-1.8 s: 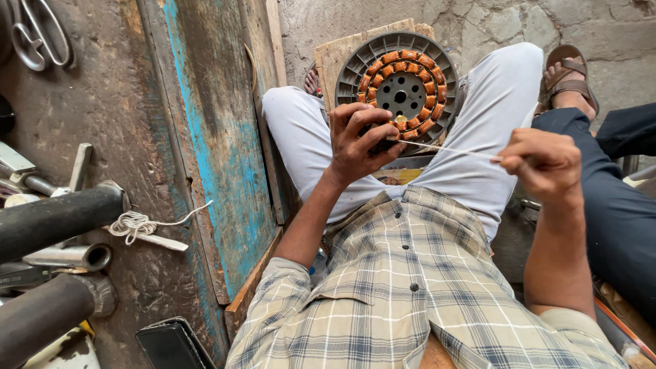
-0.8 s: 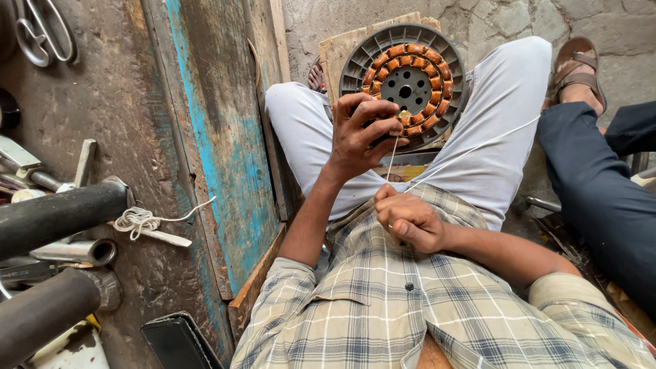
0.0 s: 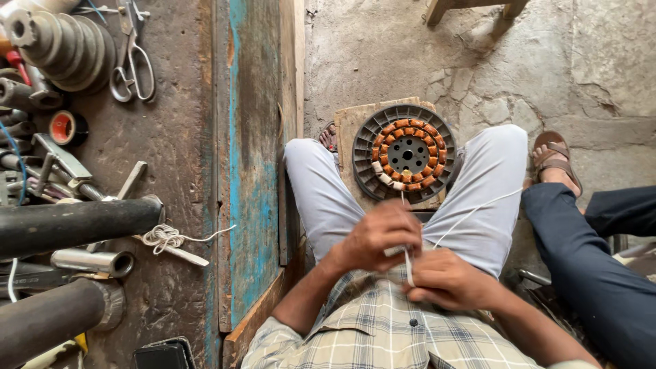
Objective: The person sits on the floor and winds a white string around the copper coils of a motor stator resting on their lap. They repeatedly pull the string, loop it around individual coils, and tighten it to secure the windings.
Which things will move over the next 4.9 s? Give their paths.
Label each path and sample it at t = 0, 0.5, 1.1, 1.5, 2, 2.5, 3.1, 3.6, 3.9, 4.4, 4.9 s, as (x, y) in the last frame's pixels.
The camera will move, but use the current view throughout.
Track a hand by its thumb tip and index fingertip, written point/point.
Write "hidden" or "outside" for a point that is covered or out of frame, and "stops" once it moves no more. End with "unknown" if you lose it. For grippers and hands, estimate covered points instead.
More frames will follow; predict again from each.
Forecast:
long white string: (410, 261) (437, 214) (409, 224) (407, 169) (405, 178) (398, 199) (395, 199) (405, 207) (399, 179) (400, 182) (393, 181)
left hand: (418, 248)/(416, 243) (391, 204)/(393, 207) (413, 238)/(411, 207) (307, 164)/(307, 156) (318, 169)/(324, 171) (380, 197)/(381, 195) (364, 187)/(366, 189) (396, 207)/(397, 198) (341, 163)/(319, 141) (313, 153)/(307, 143) (318, 161)/(323, 164)
right hand: (417, 299)/(417, 288) (515, 216)/(511, 211) (422, 233)/(425, 226) (504, 171)/(510, 165) (487, 182)/(492, 173) (424, 208)/(426, 200) (424, 210)/(429, 201) (420, 216)/(422, 207) (446, 200)/(449, 194) stops

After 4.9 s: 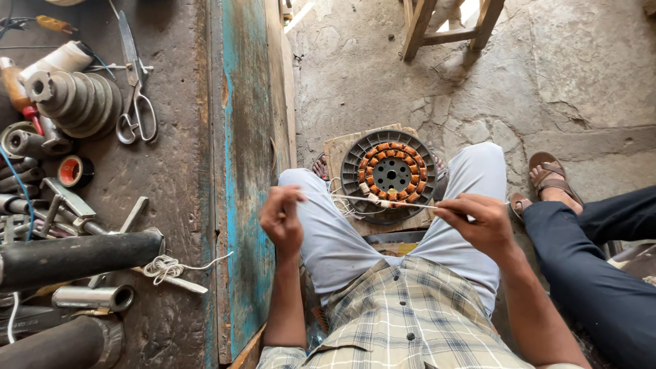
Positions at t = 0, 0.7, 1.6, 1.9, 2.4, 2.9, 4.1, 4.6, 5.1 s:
long white string: (379, 202) (383, 205) (365, 199) (394, 223) (381, 199) (356, 202) (384, 245) (396, 228) (390, 246)
left hand: (307, 189)/(313, 191) (357, 210)/(348, 187) (310, 183)/(313, 185) (394, 231)/(387, 207) (362, 218)/(348, 186) (288, 192)/(295, 189) (395, 226)/(396, 214) (390, 231)/(395, 221) (397, 230)/(395, 224)
right hand: (432, 213)/(434, 206) (406, 224)/(407, 217) (435, 213)/(438, 205) (408, 230)/(409, 221) (417, 224)/(418, 217) (451, 206)/(453, 198) (401, 239)/(399, 228) (417, 216)/(415, 207) (407, 228)/(408, 209)

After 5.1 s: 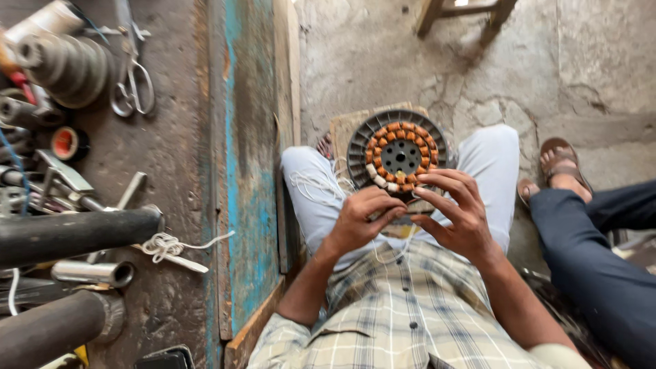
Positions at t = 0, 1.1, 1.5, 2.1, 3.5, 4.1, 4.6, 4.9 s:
long white string: (395, 231) (392, 222) (391, 223) (387, 222) (409, 203) (386, 214) (393, 196) (392, 200)
left hand: (402, 215)/(401, 208) (393, 210)/(383, 200) (391, 207)/(385, 202) (384, 197)/(380, 189) (413, 244)/(410, 236) (413, 282)/(416, 279) (388, 212)/(397, 211) (392, 220)/(399, 220)
right hand: (413, 213)/(416, 194) (421, 193)/(431, 194) (418, 191)/(427, 193) (415, 179)/(418, 176) (412, 238)/(413, 228) (435, 276)/(421, 243) (475, 174)/(489, 147) (545, 165)/(506, 165)

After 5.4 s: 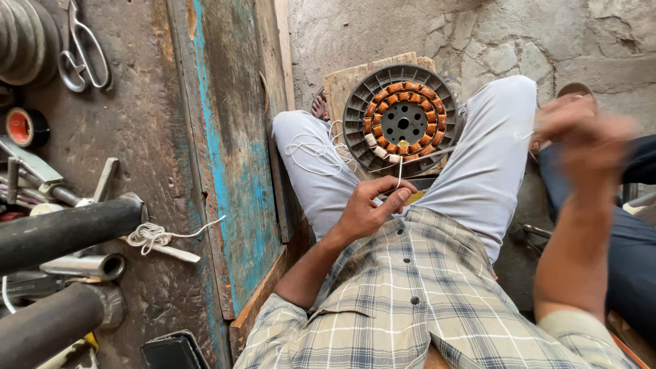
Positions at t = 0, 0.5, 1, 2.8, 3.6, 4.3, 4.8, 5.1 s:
long white string: (401, 166) (399, 166) (401, 164) (448, 143) (425, 160) (450, 135) (433, 153) (467, 139)
left hand: (406, 193)/(412, 191) (402, 189)/(410, 188) (404, 191)/(411, 190) (402, 174)/(410, 170) (404, 179)/(411, 175) (402, 178)/(408, 174) (403, 183)/(408, 180) (408, 197)/(415, 195)
right hand: (533, 136)/(529, 130) (547, 134)/(505, 132) (515, 134)/(497, 138) (655, 22)/outside (446, 172)/(439, 156) (614, 85)/(567, 91) (483, 150)/(471, 144) (613, 76)/(624, 61)

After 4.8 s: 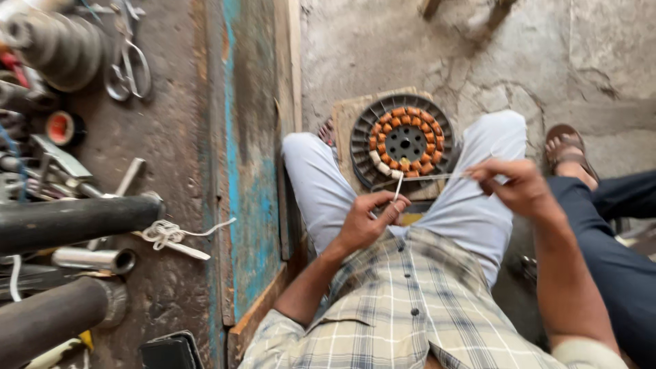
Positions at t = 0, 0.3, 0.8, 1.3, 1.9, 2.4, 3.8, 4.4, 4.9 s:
long white string: (430, 178) (461, 165) (451, 176) (436, 178) (417, 158) (414, 157) (419, 155) (475, 168) (424, 208)
left hand: (402, 205)/(407, 203) (407, 218)/(413, 216) (393, 201)/(410, 204) (392, 170)/(393, 155) (400, 185)/(402, 165) (403, 186)/(403, 172) (406, 193)/(403, 174) (408, 189)/(403, 176) (406, 185)/(401, 172)
right hand: (477, 178)/(465, 172) (588, 115)/(596, 103) (399, 203)/(397, 191) (402, 195)/(406, 190) (407, 174)/(415, 172) (406, 173)/(413, 170) (430, 163)/(445, 143) (577, 136)/(597, 129) (422, 230)/(418, 216)

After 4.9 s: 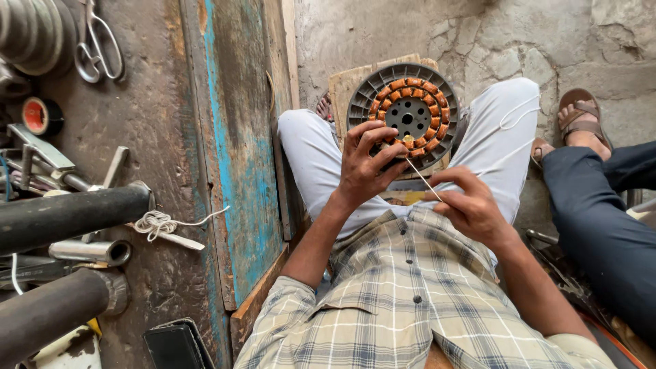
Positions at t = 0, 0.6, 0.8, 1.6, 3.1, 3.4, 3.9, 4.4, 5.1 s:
long white string: (428, 186) (449, 171) (440, 172) (444, 175) (433, 150) (405, 142) (395, 155) (394, 167) (390, 152)
left hand: (409, 162)/(404, 148) (401, 154)/(402, 141) (403, 152)/(402, 138) (372, 168)/(377, 176) (379, 169)/(360, 136) (302, 137)/(314, 141) (345, 149)/(348, 153) (361, 165)/(359, 169) (291, 132)/(293, 130)
right hand: (426, 208)/(422, 194) (417, 182)/(407, 200) (394, 202)/(387, 200) (578, 171)/(568, 160) (434, 164)/(436, 156) (469, 140)/(474, 132) (433, 162)/(440, 154) (425, 171)/(430, 164) (439, 164)/(445, 158)

